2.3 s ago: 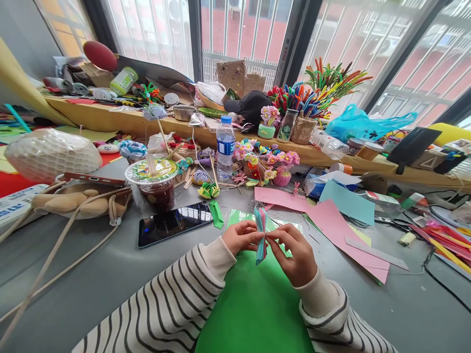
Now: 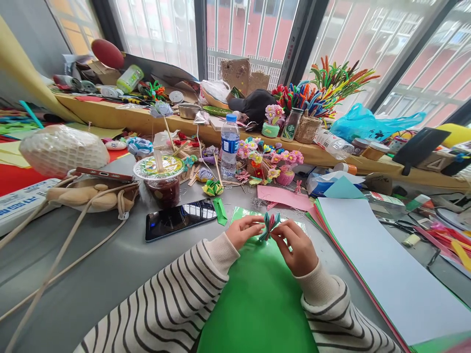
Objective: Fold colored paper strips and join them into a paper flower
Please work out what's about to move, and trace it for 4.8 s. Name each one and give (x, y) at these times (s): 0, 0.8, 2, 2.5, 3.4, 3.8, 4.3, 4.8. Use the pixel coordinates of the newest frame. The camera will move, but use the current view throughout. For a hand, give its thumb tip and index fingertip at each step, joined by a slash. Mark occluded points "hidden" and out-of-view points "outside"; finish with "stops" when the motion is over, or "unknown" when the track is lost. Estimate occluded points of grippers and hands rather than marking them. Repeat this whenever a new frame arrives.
left hand: (266, 226)/(267, 221) (266, 224)/(259, 227) (266, 230)/(262, 229) (264, 230)/(265, 231) (266, 229)/(258, 229) (267, 229)/(260, 228) (264, 230)/(267, 230) (268, 228)/(261, 226)
right hand: (277, 234)/(272, 237) (275, 235)/(267, 234) (271, 231)/(268, 235) (268, 228)/(265, 235) (269, 230)/(267, 232) (269, 232)/(266, 236) (268, 229)/(267, 235) (275, 229)/(269, 234)

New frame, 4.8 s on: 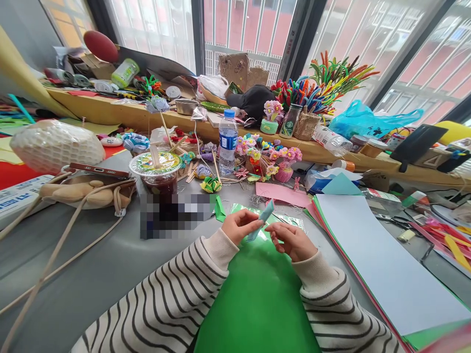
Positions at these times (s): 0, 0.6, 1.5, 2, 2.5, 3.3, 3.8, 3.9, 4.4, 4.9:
bundle of folded pink and blue paper strips: (262, 220) (267, 229) (267, 231) stops
left hand: (265, 224)/(259, 222) (269, 226)/(264, 226) (269, 225)/(262, 231) (269, 226)/(262, 229) (268, 226)/(262, 231) (271, 230)/(261, 233) stops
right hand: (273, 225)/(266, 231) (270, 226)/(269, 228) (269, 227)/(268, 232) (268, 229)/(268, 230) (266, 232)/(267, 231) stops

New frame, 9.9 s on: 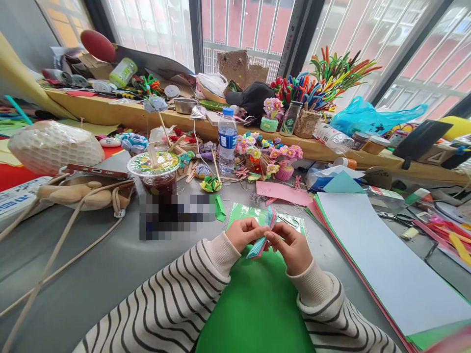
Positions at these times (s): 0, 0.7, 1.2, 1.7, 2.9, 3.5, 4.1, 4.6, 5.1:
bundle of folded pink and blue paper strips: (265, 233) (265, 232) (273, 238) (273, 240) (266, 226) (266, 227) (267, 227) (267, 228) (268, 234)
left hand: (271, 227)/(258, 235) (270, 226)/(258, 234) (273, 242)/(274, 245) (274, 251)/(278, 248) (267, 228)/(265, 223) (268, 230)/(263, 221) stops
right hand: (265, 232)/(269, 237) (268, 232)/(272, 238) (278, 225)/(270, 228) (276, 224)/(272, 231) (271, 237)/(269, 224) (272, 234)/(268, 229) (273, 234)/(270, 227) (273, 234)/(269, 229) (283, 232)/(270, 231)

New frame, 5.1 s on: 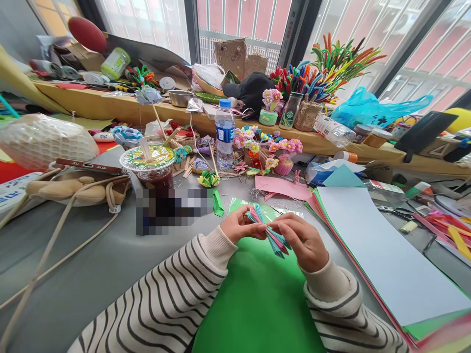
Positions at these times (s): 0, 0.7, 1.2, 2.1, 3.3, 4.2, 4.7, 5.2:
bundle of folded pink and blue paper strips: (266, 229) (265, 222) (261, 221) (257, 225) (262, 221) (262, 231) (262, 232) (262, 226)
left hand: (267, 228)/(260, 218) (268, 228)/(256, 213) (263, 230)/(257, 218) (264, 231)/(258, 219) (266, 223)/(254, 217) (262, 214)/(256, 210) (269, 227)/(258, 209) (268, 228)/(264, 221)
right hand: (281, 227)/(268, 226) (285, 223)/(279, 221) (276, 228)/(273, 225) (274, 226)/(269, 225) (272, 227)/(267, 224) (271, 228)/(263, 226) (271, 230)/(267, 231) (271, 224)/(269, 236)

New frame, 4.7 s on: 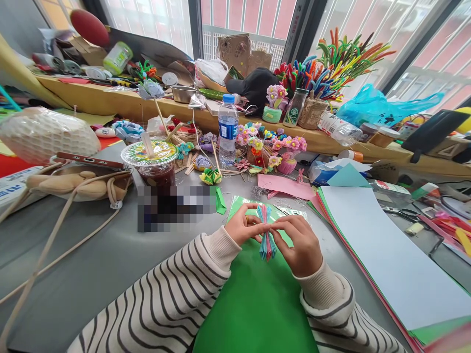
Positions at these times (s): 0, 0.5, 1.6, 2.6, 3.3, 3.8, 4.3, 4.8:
bundle of folded pink and blue paper strips: (266, 230) (266, 225) (263, 226) (264, 225) (266, 221) (263, 211) (259, 211) (268, 218)
left hand: (273, 226)/(261, 208) (272, 227)/(268, 219) (267, 219)/(265, 218) (267, 218)/(262, 218) (270, 222)/(265, 215) (271, 223)/(266, 215) (270, 221)/(265, 215) (267, 228)/(270, 213)

